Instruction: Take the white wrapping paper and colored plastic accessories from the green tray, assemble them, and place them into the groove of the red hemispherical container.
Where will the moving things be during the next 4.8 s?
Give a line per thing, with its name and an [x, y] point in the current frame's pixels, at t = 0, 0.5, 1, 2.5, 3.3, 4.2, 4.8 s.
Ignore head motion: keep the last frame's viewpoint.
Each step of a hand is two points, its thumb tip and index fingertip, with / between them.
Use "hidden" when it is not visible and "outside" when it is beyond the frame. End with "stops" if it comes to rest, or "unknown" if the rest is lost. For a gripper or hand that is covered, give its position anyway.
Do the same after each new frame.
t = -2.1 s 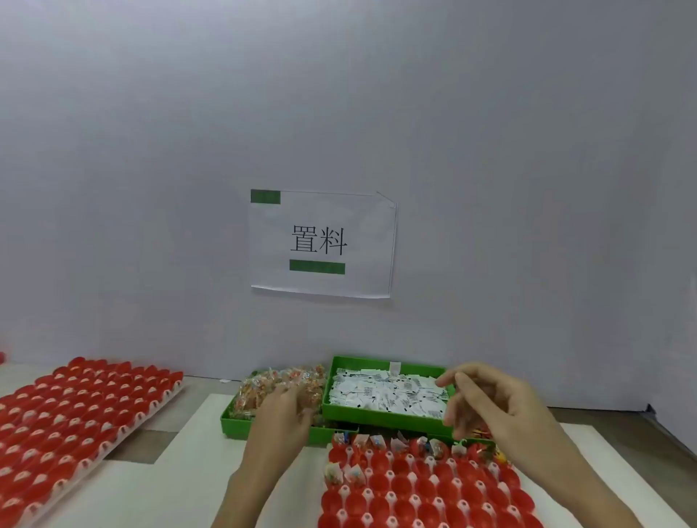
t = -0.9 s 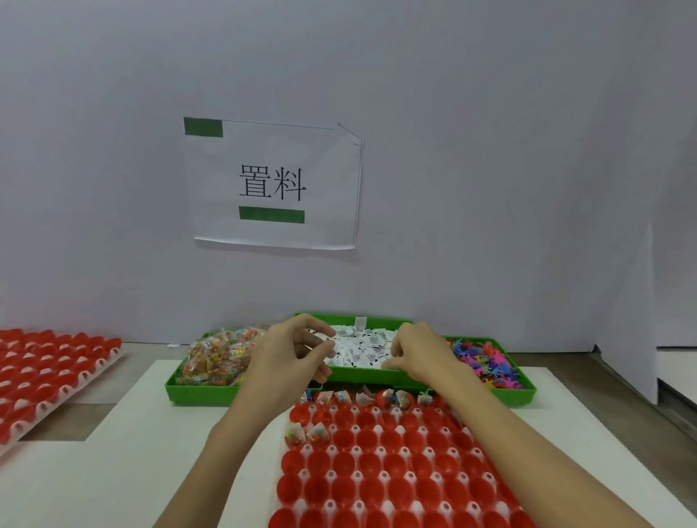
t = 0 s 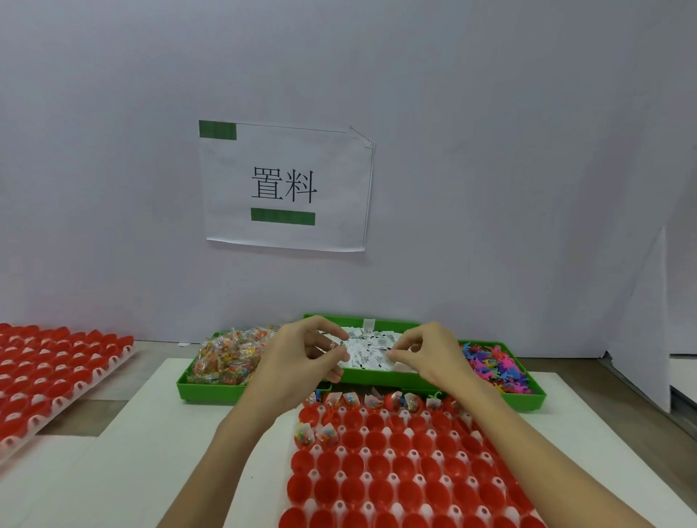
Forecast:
small clear packet of colored parts: hidden [354, 345] [392, 331] hidden hidden [397, 346] hidden
white printed paper slip: hidden [401, 330] [408, 334] [391, 341] [399, 348] [402, 339] [398, 333]
small red plastic accessory: hidden hidden hidden hidden [475, 381] [412, 343] hidden
left hand: [341, 347]/[344, 338] [347, 347]/[350, 342] [392, 329]/[393, 324] [383, 336]/[386, 308] [390, 342]/[399, 326] [396, 337]/[396, 334] [395, 329]/[394, 325]
right hand: [386, 353]/[390, 356] [408, 326]/[405, 327] [414, 333]/[416, 321] [486, 379]/[483, 371] [474, 379]/[480, 380] [414, 334]/[405, 326] [415, 318]/[406, 320]

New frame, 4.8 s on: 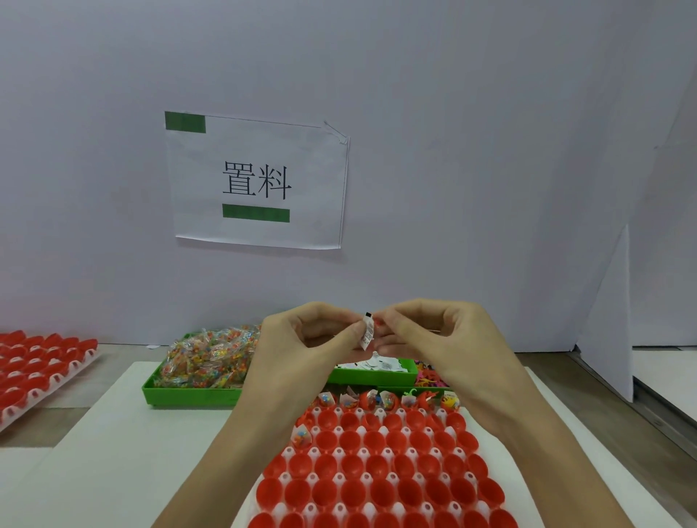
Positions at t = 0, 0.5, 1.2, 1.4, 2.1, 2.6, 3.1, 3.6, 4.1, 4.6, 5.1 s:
small clear packet of colored parts: hidden hidden hidden hidden [345, 399] [349, 387] [342, 393] [332, 427] [324, 435] stops
white printed paper slip: [367, 331] [387, 328] hidden hidden [353, 382] [345, 370] [342, 378] hidden hidden hidden hidden
small red plastic accessory: hidden hidden hidden [383, 341] [344, 375] [346, 362] hidden hidden hidden hidden hidden
left hand: [365, 327]/[364, 323] [384, 328]/[379, 312] [376, 342]/[376, 326] [393, 350]/[389, 325] [338, 382]/[345, 366] [346, 369]/[348, 355] [343, 388]/[337, 374] [335, 432]/[337, 418] [330, 426]/[331, 414] [335, 433]/[332, 423] [321, 421]/[327, 428]
right hand: [384, 315]/[376, 317] [387, 321]/[379, 313] [383, 315]/[373, 324] [392, 319]/[382, 326] [344, 386]/[340, 368] [349, 372]/[350, 364] [338, 382]/[338, 376] [332, 426]/[334, 424] [326, 432]/[327, 427] stops

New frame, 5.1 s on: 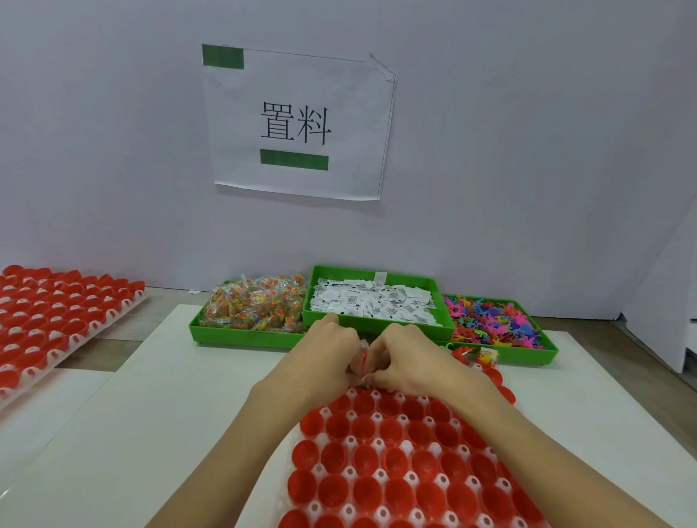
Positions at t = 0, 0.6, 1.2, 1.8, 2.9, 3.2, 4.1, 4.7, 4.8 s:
small clear packet of colored parts: hidden hidden hidden hidden hidden [336, 294] [369, 348] [372, 355] [375, 353]
left hand: [359, 365]/[364, 372] [368, 365]/[366, 365] [362, 359]/[366, 363] [264, 321]/[270, 308] [270, 309]/[272, 301] [331, 296]/[336, 296] [357, 353]/[369, 346] [364, 355]/[376, 348] [365, 355]/[376, 347]
right hand: [362, 379]/[363, 374] [374, 372]/[363, 372] [375, 362]/[373, 363] [442, 305]/[435, 314] [436, 310]/[430, 320] [437, 310]/[432, 318] [409, 319]/[427, 317] [423, 324]/[428, 309] [429, 320]/[429, 309]

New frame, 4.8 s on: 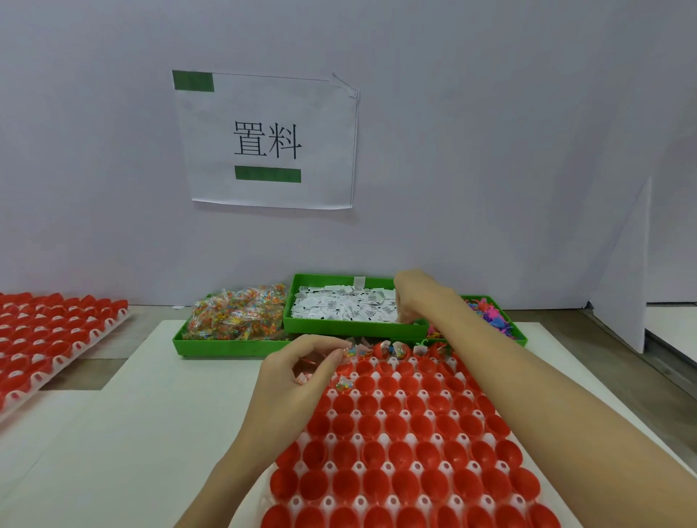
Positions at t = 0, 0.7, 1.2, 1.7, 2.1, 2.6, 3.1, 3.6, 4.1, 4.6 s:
small clear packet of colored parts: [348, 353] [359, 357] [360, 357] [380, 361] [378, 365] [365, 371] [349, 372] stops
white printed paper slip: hidden [400, 307] [408, 304] [384, 356] [377, 363] [370, 373] [350, 368] stops
left hand: [339, 355]/[349, 347] [353, 363]/[354, 356] [353, 362]/[351, 355] [373, 366]/[370, 364] [378, 380]/[372, 361] [369, 377]/[367, 375] [349, 372]/[345, 370] stops
right hand: [406, 319]/[405, 309] [404, 303]/[407, 303] [411, 299]/[408, 300] [385, 365]/[386, 361] [383, 373]/[378, 365] [403, 350]/[394, 347] [439, 323]/[440, 320] [454, 320]/[452, 318] [465, 315]/[455, 312] [469, 314]/[464, 311]

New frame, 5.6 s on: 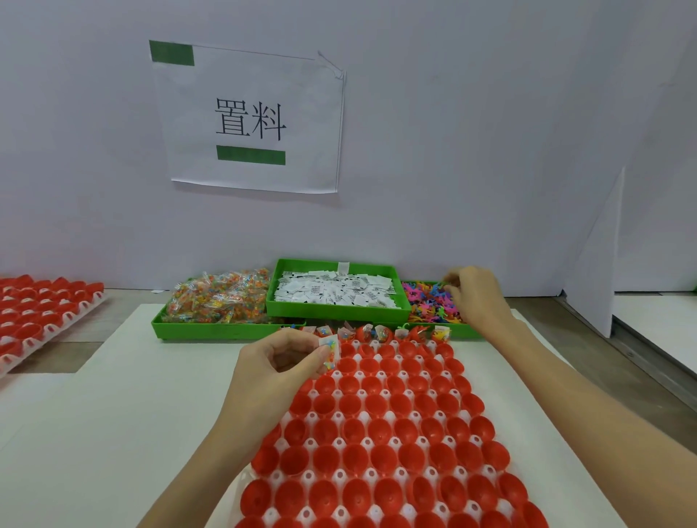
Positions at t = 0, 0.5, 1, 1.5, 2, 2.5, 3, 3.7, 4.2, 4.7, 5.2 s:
small clear packet of colored parts: [329, 351] [337, 347] [335, 326] [349, 355] [347, 363] [350, 365] [351, 364] [349, 365] stops
white printed paper slip: [330, 346] [335, 345] [331, 325] [348, 354] [347, 361] hidden hidden [348, 364] [348, 359] stops
small yellow-green plastic accessory: hidden [343, 350] [338, 321] hidden hidden hidden [351, 361] stops
left hand: [329, 350]/[327, 349] [336, 352]/[334, 348] [339, 334]/[333, 324] [352, 351]/[349, 349] [346, 368]/[341, 361] [340, 363]/[355, 353] [356, 361]/[355, 358] [349, 352]/[355, 350] [245, 321]/[249, 297] [248, 328]/[246, 302] [250, 330]/[246, 302]
right hand: [449, 285]/[447, 282] [342, 348]/[340, 340] [344, 329]/[343, 323] [351, 355]/[352, 353] [348, 364]/[353, 362] [353, 357]/[342, 356] [354, 362]/[344, 360] [362, 359]/[349, 358] [374, 328]/[361, 332] [343, 365]/[342, 353] [334, 353]/[334, 351]

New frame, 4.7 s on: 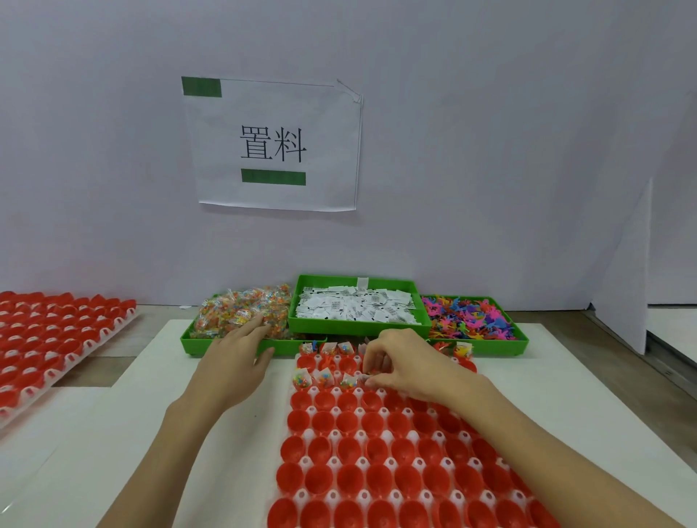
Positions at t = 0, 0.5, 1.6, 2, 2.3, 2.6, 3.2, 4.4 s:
clear packet of orange parts: hidden hidden [267, 306] [326, 311] [330, 314] [331, 314] [379, 317] [357, 310]
white printed paper slip: hidden hidden hidden hidden hidden [382, 301] [391, 314] [362, 307]
left hand: [272, 345]/[268, 318] [273, 346]/[269, 319] [266, 308]/[267, 307] [326, 316]/[324, 312] [327, 318]/[326, 315] [330, 317]/[329, 312] [374, 316]/[373, 318] [351, 298]/[354, 297]
right hand: [364, 383]/[363, 370] [355, 370]/[356, 368] [373, 328]/[370, 336] [376, 318]/[381, 312] [378, 309]/[386, 315] [384, 299]/[383, 303] [399, 312]/[397, 307] [430, 305]/[422, 309]

